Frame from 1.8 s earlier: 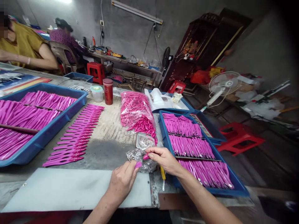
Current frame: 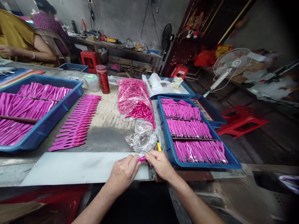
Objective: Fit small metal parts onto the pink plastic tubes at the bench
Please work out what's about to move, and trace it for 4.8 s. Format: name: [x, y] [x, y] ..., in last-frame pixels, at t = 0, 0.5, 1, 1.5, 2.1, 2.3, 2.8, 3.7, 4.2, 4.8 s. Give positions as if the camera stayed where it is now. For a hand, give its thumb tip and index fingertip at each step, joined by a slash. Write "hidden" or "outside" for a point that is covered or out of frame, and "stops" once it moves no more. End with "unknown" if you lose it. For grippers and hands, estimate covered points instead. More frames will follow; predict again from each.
long magenta plastic clip body: [140, 160] [140, 161] [141, 161] [141, 162] [140, 160] [137, 157] [135, 155] stops
short dark pink plastic piece: [143, 159] [145, 159] [146, 161] [145, 161] [144, 159] [142, 155] [139, 153] stops
left hand: [139, 162]/[139, 159] [139, 163]/[140, 159] [139, 164]/[140, 161] [140, 164]/[140, 162] [138, 162]/[139, 159] [135, 159]/[137, 156] [133, 157]/[134, 153] stops
right hand: [145, 153]/[151, 164] [143, 162]/[140, 161] [143, 163]/[139, 162] [142, 163]/[138, 162] [142, 162]/[138, 160] [144, 157]/[140, 151] [145, 139]/[145, 142] [145, 139]/[145, 142] [144, 140]/[146, 145] [147, 156]/[146, 161]

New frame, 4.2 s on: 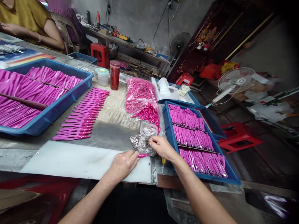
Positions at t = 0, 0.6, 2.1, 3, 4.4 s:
right hand: [151, 142]/[151, 147] [151, 159]/[149, 164] [145, 155]/[145, 161] [151, 143]/[150, 146] [151, 143]/[148, 145]

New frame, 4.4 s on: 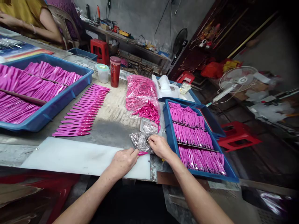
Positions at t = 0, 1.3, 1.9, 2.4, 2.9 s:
right hand: [150, 140]/[148, 143] [145, 153]/[143, 158] [143, 153]/[145, 155] [141, 151]/[141, 156] [141, 151]/[143, 157]

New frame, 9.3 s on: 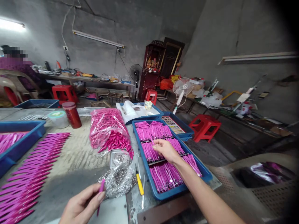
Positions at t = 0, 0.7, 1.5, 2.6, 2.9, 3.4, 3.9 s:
magenta plastic clip half: [101, 193] [114, 190] [116, 198] [117, 202] stops
magenta plastic clip half: hidden [121, 199] [119, 214] [120, 219] [120, 220] stops
left hand: [106, 197]/[104, 199] [120, 191]/[121, 194] [121, 197]/[121, 202] [122, 199]/[120, 208] stops
right hand: [153, 146]/[153, 147] [117, 210]/[122, 209] [118, 207]/[120, 215] [117, 210]/[121, 218] stops

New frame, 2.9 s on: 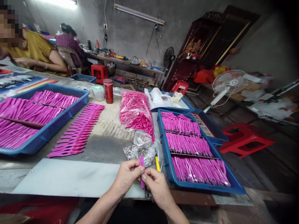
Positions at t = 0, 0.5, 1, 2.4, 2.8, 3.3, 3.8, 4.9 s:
magenta plastic clip half: [142, 167] [142, 168] [141, 168] [139, 161] [136, 155] [136, 156] [135, 156] [138, 167]
magenta plastic clip half: [143, 180] [142, 181] [143, 181] [138, 169] [137, 157] [137, 157] [135, 165] [139, 168]
left hand: [147, 168]/[143, 173] [147, 167]/[142, 173] [147, 167]/[142, 173] [141, 162]/[140, 165] [137, 158]/[137, 162] [137, 159]/[136, 163] [138, 156]/[136, 160] [144, 170]/[143, 172]
right hand: [142, 173]/[142, 181] [141, 173]/[142, 181] [141, 173]/[142, 180] [139, 166]/[139, 172] [136, 162]/[134, 166] [136, 163]/[133, 166] [135, 161]/[136, 167] [142, 161]/[143, 168]

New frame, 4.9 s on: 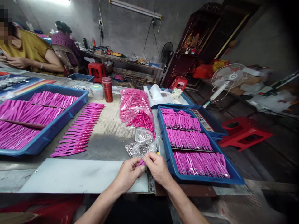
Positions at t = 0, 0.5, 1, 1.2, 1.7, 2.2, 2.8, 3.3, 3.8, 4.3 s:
magenta plastic clip half: [140, 163] [139, 158] [131, 150] [131, 149] [131, 149] [133, 154] [138, 163] [138, 165] [138, 167] [138, 171]
magenta plastic clip half: [141, 164] [140, 158] [131, 151] [131, 150] [131, 150] [133, 154] [138, 164] [138, 166] [138, 168] [138, 172]
short dark pink plastic piece: hidden hidden hidden [128, 125] [130, 123] [142, 143] [144, 158] [143, 161] [142, 165] [143, 169]
left hand: [147, 165]/[145, 167] [139, 158]/[140, 159] [130, 152]/[131, 151] [130, 151]/[131, 151] [130, 151]/[131, 151] [132, 157]/[134, 154] [136, 166]/[137, 164] [136, 168]/[137, 165] [136, 170]/[137, 168] [136, 173]/[137, 174]
right hand: [144, 157]/[145, 164] [141, 152]/[142, 160] [132, 124]/[130, 125] [129, 125]/[127, 126] [133, 122]/[130, 121] [142, 136]/[145, 141] [145, 151]/[147, 156] [146, 154]/[147, 160] [143, 159]/[144, 164] [141, 171]/[137, 170]

